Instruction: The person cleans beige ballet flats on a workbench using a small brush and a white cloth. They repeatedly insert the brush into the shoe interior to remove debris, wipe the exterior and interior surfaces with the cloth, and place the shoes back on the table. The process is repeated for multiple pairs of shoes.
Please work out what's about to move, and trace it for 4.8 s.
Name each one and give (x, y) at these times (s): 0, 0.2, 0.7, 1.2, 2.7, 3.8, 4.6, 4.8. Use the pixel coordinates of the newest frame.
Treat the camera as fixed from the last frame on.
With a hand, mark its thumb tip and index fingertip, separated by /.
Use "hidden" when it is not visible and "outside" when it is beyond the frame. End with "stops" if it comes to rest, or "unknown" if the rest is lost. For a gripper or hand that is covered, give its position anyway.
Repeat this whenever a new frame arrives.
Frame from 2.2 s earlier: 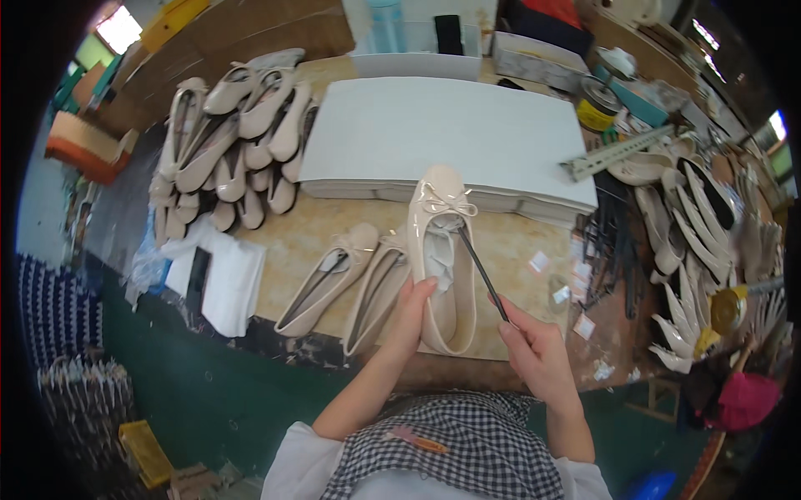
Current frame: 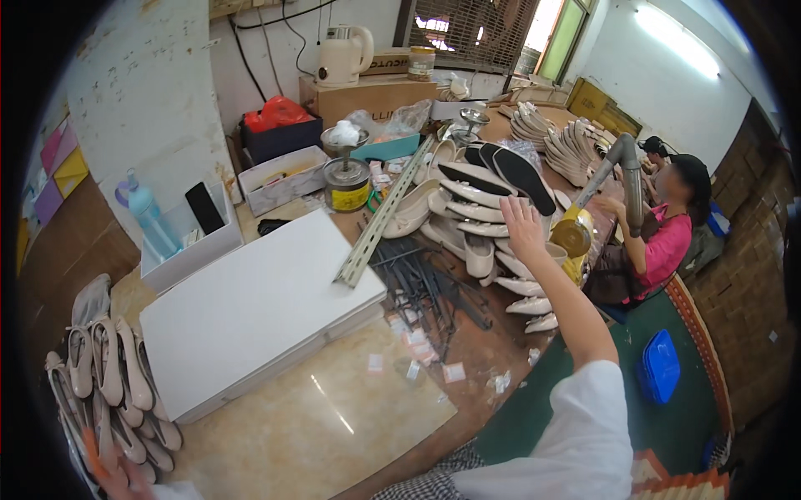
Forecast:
beige ballet flat with bow: (482, 229) (481, 228) (345, 382) (298, 460) stops
beige ballet flat with bow: (477, 212) (476, 213) (361, 342) (337, 419) (337, 419) (337, 419) (337, 419) (336, 412)
beige ballet flat with bow: (473, 194) (472, 196) (388, 315) (370, 365) (361, 395) stops
white tissue paper: hidden hidden hidden hidden (361, 390) (345, 378) stops
white tissue paper: hidden hidden hidden hidden hidden (240, 315) (333, 418) (348, 435)
left hand: (112, 458)/(98, 441) (263, 457)/(251, 441) (386, 412)/(329, 384) (297, 475)/(275, 463) (432, 442)/(414, 446) (232, 320)/(215, 295) (323, 429)/(326, 415) (400, 456)/(387, 456)
right hand: (515, 227)/(504, 198) (512, 237)/(504, 200) (403, 403)/(403, 361) (386, 413)/(379, 397) (383, 397)/(364, 386) (391, 410)/(382, 356) (350, 429)/(333, 394) (354, 423)/(341, 404)

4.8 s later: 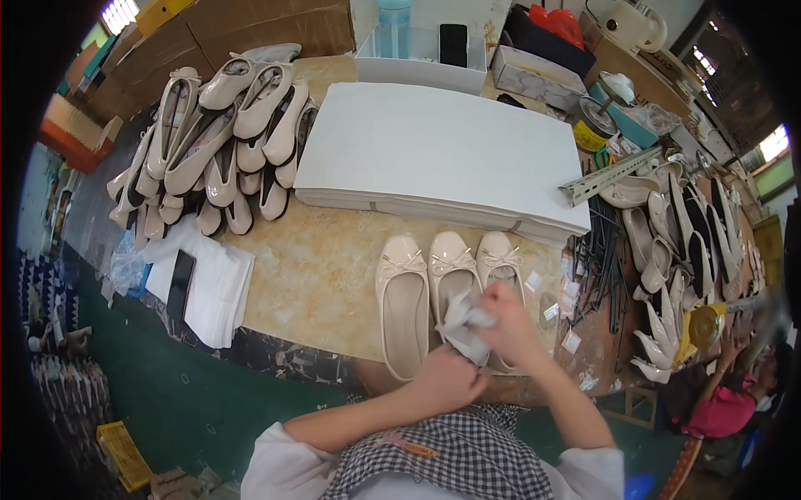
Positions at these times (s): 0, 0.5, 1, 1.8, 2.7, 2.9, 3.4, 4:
beige ballet flat with bow: (403, 305) (403, 305) (403, 305) (406, 292) (394, 302) (370, 309) (421, 256) (413, 263)
thin black plastic rod: hidden hidden hidden hidden hidden (588, 310) (498, 282) (423, 261)
white tissue paper: (464, 322) (451, 268) stops
white tissue paper: (441, 147) (441, 147) (458, 149) (421, 337) (385, 287) (357, 299) (423, 243) (423, 250)
left hand: (485, 375)/(471, 367) (485, 378)/(466, 368) (473, 182)/(473, 168) (442, 373)/(431, 361) (366, 320)/(362, 294) (349, 315)/(361, 295) (391, 267)/(416, 260) (396, 300)/(409, 281)
right hand: (475, 315)/(478, 290) (454, 267)/(460, 229) (517, 326)/(528, 290) (422, 312)/(419, 296) (620, 283)/(618, 285) (604, 291)/(605, 298) (514, 324)/(513, 293) (435, 305)/(438, 274)

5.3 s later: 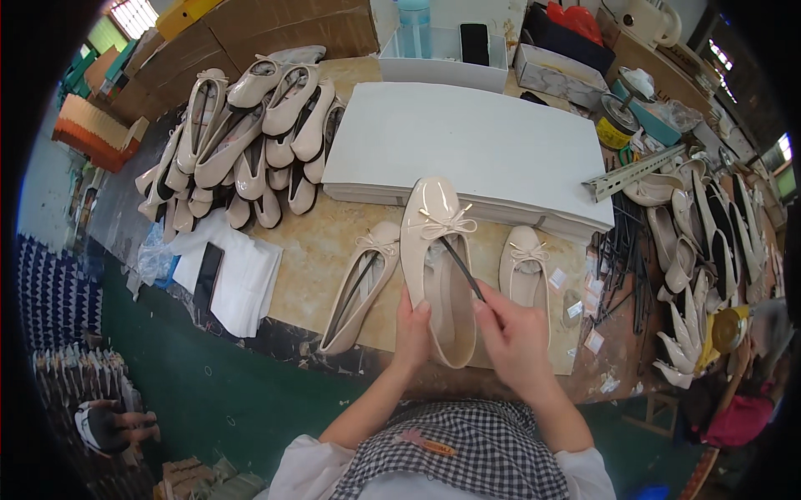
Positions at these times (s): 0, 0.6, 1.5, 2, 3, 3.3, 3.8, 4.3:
beige ballet flat with bow: (359, 287) (359, 287) (359, 287) (359, 287) (343, 283) (373, 298) (160, 109) hidden
beige ballet flat with bow: (439, 272) (402, 281) (383, 301) (383, 301) (414, 285) (438, 295) (140, 141) hidden
beige ballet flat with bow: (524, 281) (524, 281) (475, 280) (451, 255) (438, 322) (458, 330) (116, 159) hidden
thin black plastic rod: (462, 267) (396, 297) (382, 305) (382, 305) hidden hidden hidden hidden
thin black plastic rod: hidden (610, 311) (610, 320) (479, 268) hidden hidden hidden hidden
white tissue paper: (527, 267) (527, 267) (488, 242) (458, 222) hidden hidden hidden hidden
left hand: (426, 298)/(423, 269) (422, 313)/(402, 270) (435, 282)/(466, 283) (419, 278)/(435, 264) (408, 330)/(404, 291) (441, 327)/(434, 303) (151, 127)/(149, 122) (232, 113)/(233, 92)
right hand: (476, 306)/(476, 283) (622, 296)/(623, 300) (627, 327)/(632, 317) (495, 316)/(491, 289) (532, 331)/(526, 321) (517, 301)/(515, 295) (573, 326)/(574, 325) (666, 294)/(678, 285)

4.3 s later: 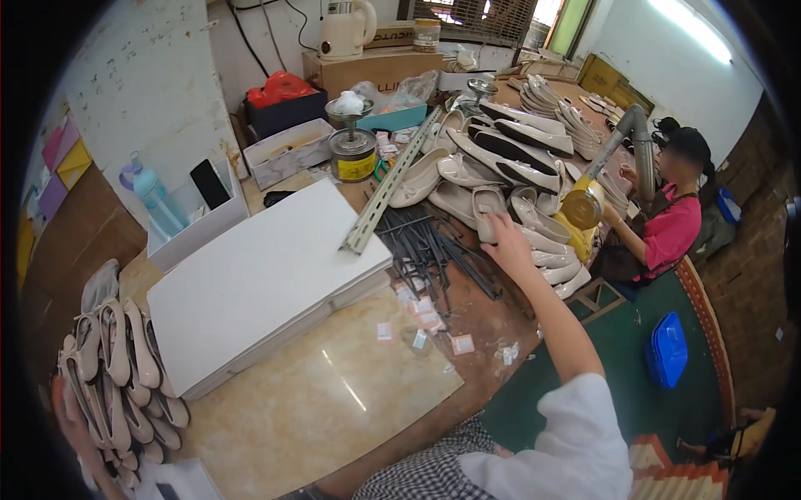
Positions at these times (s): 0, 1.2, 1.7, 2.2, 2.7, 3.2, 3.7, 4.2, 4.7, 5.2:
beige ballet flat with insole sticker: (488, 211) (372, 372) (295, 423) (269, 433) stops
beige ballet flat with bow: hidden (512, 148) (317, 367) (291, 405) (291, 405) (291, 405) (291, 405) (291, 405) (291, 405) (310, 389)
beige ballet flat with bow: hidden (504, 127) (355, 331) (363, 367) (354, 366) (344, 364) (354, 366) (346, 367) stops
white tissue paper: (263, 285) (263, 285) (263, 285) (263, 285) (315, 341) (373, 391) (352, 361) (340, 357) stops
white tissue paper: hidden hidden hidden hidden hidden (239, 297) (239, 297) (231, 293) (385, 438) (315, 388)
left hand: (88, 390)/(77, 370) (377, 410)/(358, 380) (341, 467)/(337, 461) (261, 351)/(252, 318) (350, 378)/(343, 371) (355, 393)/(352, 373) (423, 417)/(408, 420) (255, 292)/(233, 268) (360, 423)/(350, 405) (388, 421)/(379, 426)
right hand: (487, 247)/(492, 231) (535, 153)/(531, 144) (365, 385)/(365, 377) (383, 398)/(369, 389) (405, 363)/(393, 333) (382, 401)/(360, 355) (362, 358)/(347, 339) (392, 365)/(377, 342) (368, 403)/(349, 377) (331, 382)/(313, 371)

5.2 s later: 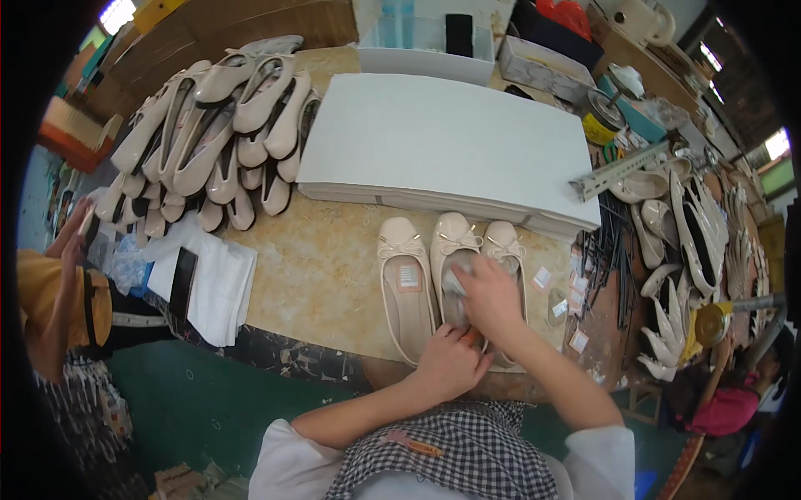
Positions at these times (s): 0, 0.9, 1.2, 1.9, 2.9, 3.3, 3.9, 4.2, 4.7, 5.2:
beige ballet flat with insole sticker: (407, 289) (407, 289) (407, 289) (406, 287) (378, 294) (424, 255) (413, 268) (390, 284) (329, 281) (329, 281)
beige ballet flat with bow: (456, 275) (464, 273) (464, 273) (464, 273) (464, 273) (464, 273) (464, 273) (464, 273) (432, 298) (429, 259)
thin black plastic rod: hidden hidden hidden hidden (620, 284) (516, 284) (432, 258) (393, 305) (320, 289) (320, 289)
thin black plastic rod: hidden hidden hidden hidden hidden hidden hidden hidden (634, 288) (457, 253)
white tissue paper: (457, 278) (459, 257) (459, 257) (459, 257) (459, 257) (459, 257) (459, 257) (459, 257) (428, 266) (432, 228)
white tissue paper: (444, 137) (455, 139) (515, 362) (411, 264) (372, 266) (429, 229) (419, 243) (396, 254) (344, 265) (344, 265)
left hand: (486, 357)/(470, 354) (480, 169)/(473, 157) (512, 375)/(522, 360) (458, 366)/(434, 332) (348, 312)/(375, 297) (380, 281)/(421, 264) (400, 326)/(409, 269) (365, 309)/(384, 295) (406, 311)/(417, 296) (417, 284)/(417, 258)
right hand: (467, 284)/(460, 261) (533, 310)/(546, 277) (513, 328)/(496, 296) (413, 280)/(406, 263) (618, 298)/(621, 301) (526, 318)/(525, 297) (440, 299)/(444, 269) (474, 309)/(470, 287) (622, 311)/(627, 309) (484, 308)/(478, 286)

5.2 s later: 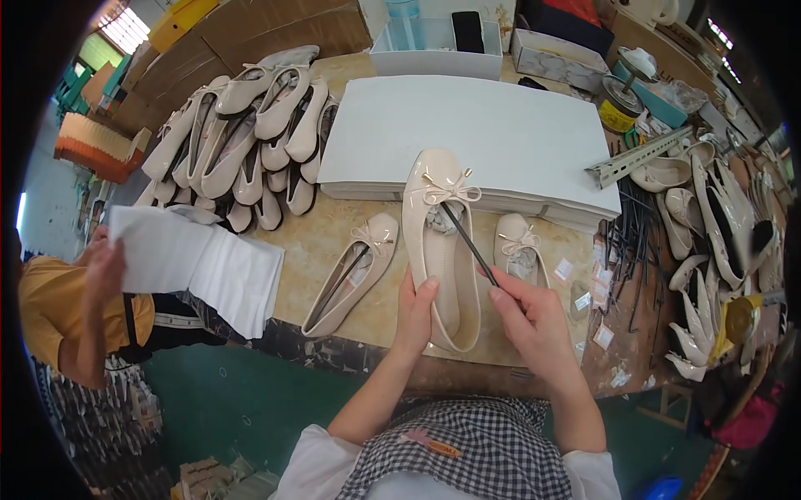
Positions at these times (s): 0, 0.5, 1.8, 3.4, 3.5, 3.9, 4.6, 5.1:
beige ballet flat with bow: (442, 250) (439, 267) (417, 278) (417, 278) (421, 277) (403, 285) hidden hidden
beige ballet flat with bow: (519, 260) (519, 260) (519, 260) (494, 293) (477, 316) (410, 322) hidden hidden
thin black plastic rod: (469, 244) (452, 247) (414, 281) (414, 281) hidden hidden hidden hidden
thin black plastic rod: hidden hidden hidden (496, 300) (474, 320) hidden hidden hidden
left hand: (431, 276)/(434, 251) (419, 296)/(427, 272) (456, 308)/(441, 273) (485, 325)/(469, 287) (450, 328)/(447, 279) (383, 317)/(380, 288) unknown
right hand: (494, 297)/(490, 275) (469, 289)/(472, 258) (636, 294)/(646, 295) (513, 323)/(520, 292) (556, 325)/(566, 297) (532, 328)/(531, 306) (648, 322)/(649, 306) (718, 251)/(737, 221)

